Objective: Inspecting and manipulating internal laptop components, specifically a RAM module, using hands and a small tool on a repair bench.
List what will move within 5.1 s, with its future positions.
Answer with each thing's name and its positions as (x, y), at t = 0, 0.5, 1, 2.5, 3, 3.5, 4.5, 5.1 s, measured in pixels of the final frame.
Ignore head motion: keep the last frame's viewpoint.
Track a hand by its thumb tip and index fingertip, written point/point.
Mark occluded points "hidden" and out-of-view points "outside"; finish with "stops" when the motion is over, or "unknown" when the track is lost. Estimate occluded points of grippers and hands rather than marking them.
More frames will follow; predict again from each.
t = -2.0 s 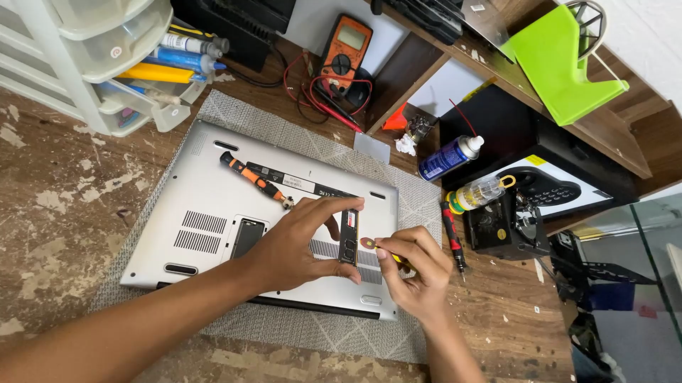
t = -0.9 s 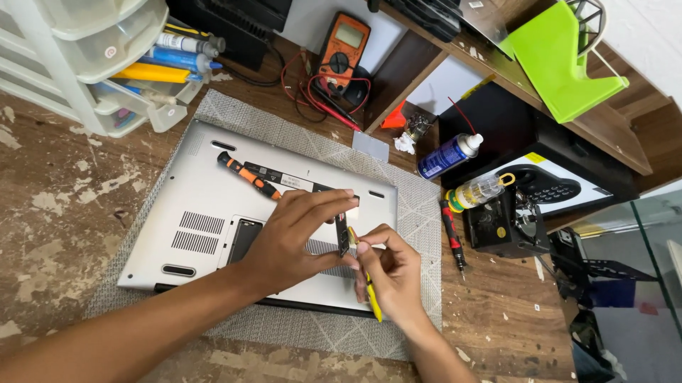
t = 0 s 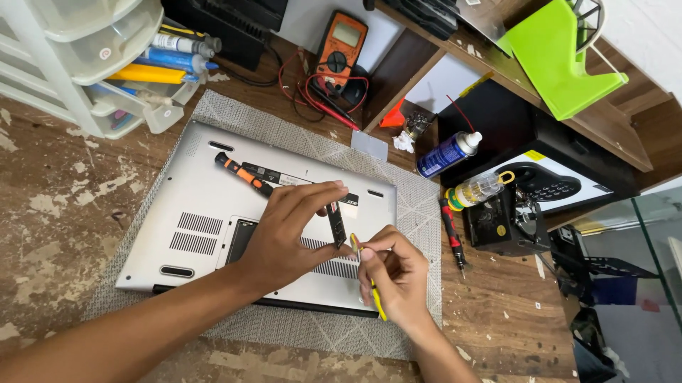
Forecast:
black RAM module: (336, 224) (334, 225) (340, 235) (343, 234) (342, 233) (353, 247) (348, 253) (353, 268)
small yellow-handled tool: (371, 281) (348, 253) (356, 285) (353, 264) (365, 257) (388, 247) (379, 252) (371, 251)
left hand: (356, 254)/(345, 192) (352, 245)/(344, 194) (350, 254)/(350, 204) (351, 279)/(352, 197) (353, 277)/(350, 194) (357, 296)/(363, 214) (355, 293)/(360, 217) (353, 309)/(369, 229)
right hand: (365, 251)/(362, 255) (352, 254)/(350, 262) (350, 255)/(350, 262) (358, 262)/(353, 261) (365, 256)/(359, 257) (380, 243)/(376, 240) (368, 247)/(366, 244) (367, 249)/(367, 247)

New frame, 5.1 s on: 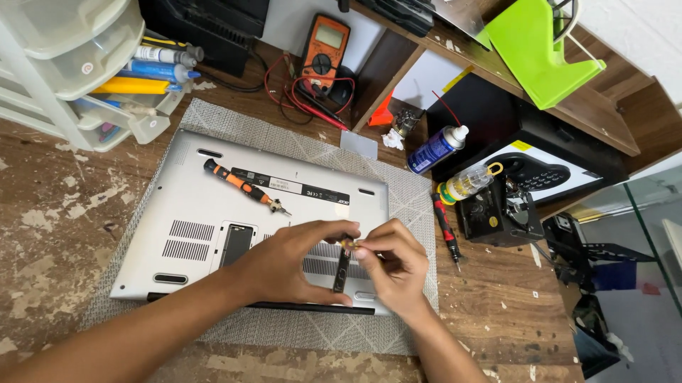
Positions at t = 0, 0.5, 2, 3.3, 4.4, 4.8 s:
black RAM module: (343, 266) (341, 246) (339, 244) (343, 249) (343, 261) (340, 248)
small yellow-handled tool: (362, 249) (372, 235) (363, 271) (363, 269) (358, 237) (357, 232)
left hand: (345, 306)/(357, 227) (348, 291)/(350, 206) (350, 277)/(346, 218) (351, 290)/(350, 219) (342, 305)/(356, 206) (342, 287)/(347, 195)
right hand: (358, 246)/(358, 245) (370, 234)/(369, 231) (356, 239)/(354, 241) (359, 236)/(356, 242) (356, 235)/(355, 235) (358, 230)/(355, 230)

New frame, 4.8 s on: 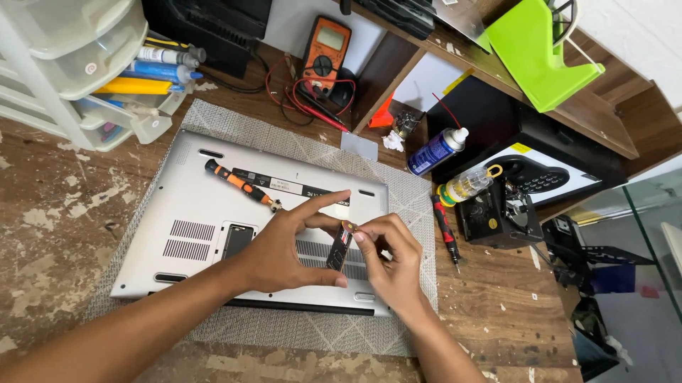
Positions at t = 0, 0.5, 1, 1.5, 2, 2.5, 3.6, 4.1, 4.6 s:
black RAM module: (340, 249) (335, 233) (335, 232) (335, 235) (340, 250) (339, 256) (336, 242) (334, 230) (333, 230)
small yellow-handled tool: (357, 233) (357, 231) (363, 236) (377, 248) (365, 235) (355, 234) (352, 247) (371, 248) (374, 248)
left hand: (341, 288)/(347, 196) (343, 268)/(346, 204) (345, 270)/(346, 201) (345, 276)/(346, 204) (344, 292)/(354, 208) (341, 297)/(353, 205) (343, 278)/(346, 198) (344, 268)/(339, 189) (345, 270)/(342, 192)
right hand: (358, 231)/(355, 231) (358, 231)/(356, 234) (361, 232)/(360, 235) (367, 237)/(366, 241) (368, 233)/(362, 235) (356, 234)/(354, 234) (350, 249)/(350, 246) (358, 240)/(358, 243) (363, 239)/(363, 242)

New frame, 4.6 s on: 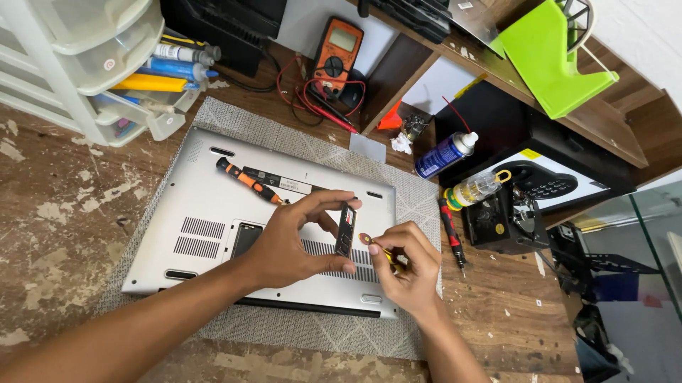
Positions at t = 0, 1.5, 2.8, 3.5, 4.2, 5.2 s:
black RAM module: (345, 232) (345, 241) (358, 254) (350, 252) (349, 280) (356, 245)
small yellow-handled tool: (384, 251) (376, 256) (396, 267) (399, 262) (386, 267) (393, 251)
left hand: (356, 272)/(354, 194) (342, 269)/(363, 203) (354, 298)/(366, 211) (344, 295)/(363, 233) (342, 318)/(369, 277) (333, 239)/(371, 249)
right hand: (373, 241)/(373, 245) (360, 251)/(362, 251) (375, 249)/(371, 245) (376, 249)/(370, 245) (347, 292)/(356, 250) (351, 261)/(373, 236)

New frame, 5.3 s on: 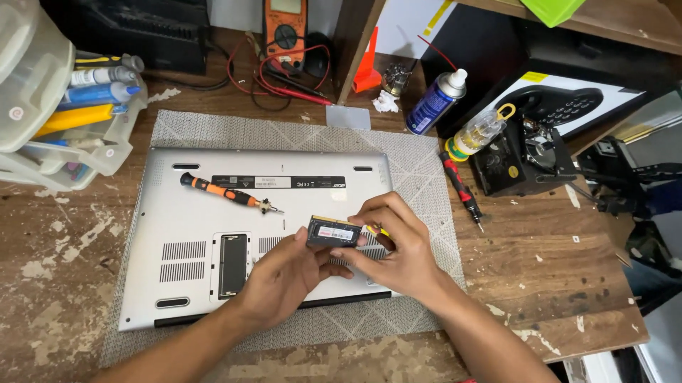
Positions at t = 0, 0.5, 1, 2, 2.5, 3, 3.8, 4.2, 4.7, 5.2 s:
black RAM module: (334, 233) (324, 224) (323, 225) (322, 223) (316, 219) (331, 231) (338, 239) (341, 233) (333, 227) (336, 227)
small yellow-handled tool: (378, 231) (378, 225) (381, 229) (380, 226) (374, 225) (359, 239) (365, 239) (361, 235) (358, 252) (354, 248)
left hand: (305, 230)/(350, 231) (295, 217)/(339, 216) (295, 217)/(340, 222) (295, 214)/(331, 227) (290, 213)/(335, 220) (310, 224)/(342, 232) (322, 233)/(350, 237) (322, 234)/(341, 229) (325, 252)/(339, 204) (322, 251)/(347, 207)
right hand: (334, 252)/(351, 219) (363, 225)/(355, 203) (363, 227)/(364, 228) (365, 224)/(363, 224) (358, 222)/(358, 221) (353, 239)/(352, 230) (359, 233)/(355, 229) (356, 234)/(354, 221) (347, 252)/(342, 239) (356, 249)/(353, 242)

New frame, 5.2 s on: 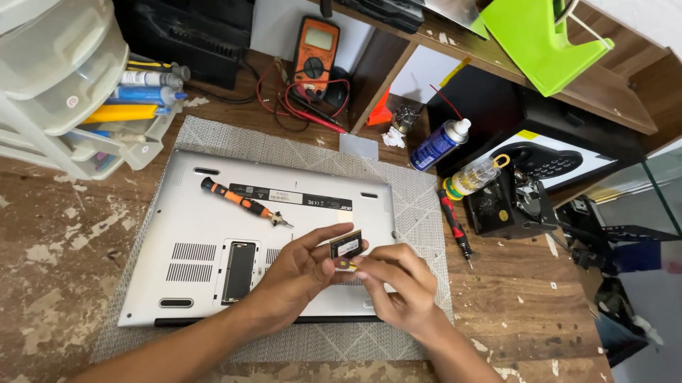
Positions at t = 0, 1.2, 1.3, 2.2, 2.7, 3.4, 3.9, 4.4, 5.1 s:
black RAM module: (346, 246) (342, 250) (343, 252) (354, 267) (357, 270) (338, 247) (332, 245) (338, 253) (349, 256)
small yellow-handled tool: (360, 268) (383, 249) (391, 246) (368, 264) (373, 262) (376, 248) (385, 243) (383, 238) (369, 259)
left hand: (335, 266)/(356, 228) (316, 257)/(326, 273) (318, 256)/(354, 258) (340, 280)/(351, 280) (344, 279)/(359, 268) (316, 249)/(348, 250) (307, 243)/(347, 236) (314, 251)/(348, 252) (331, 261)/(352, 263)
right hand: (361, 269)/(360, 262) (385, 251)/(383, 246) (392, 247)/(390, 244) (365, 265)/(367, 261) (373, 266)/(373, 258) (376, 251)/(374, 242) (385, 245)/(385, 241) (382, 241)/(385, 242) (367, 262)/(372, 260)

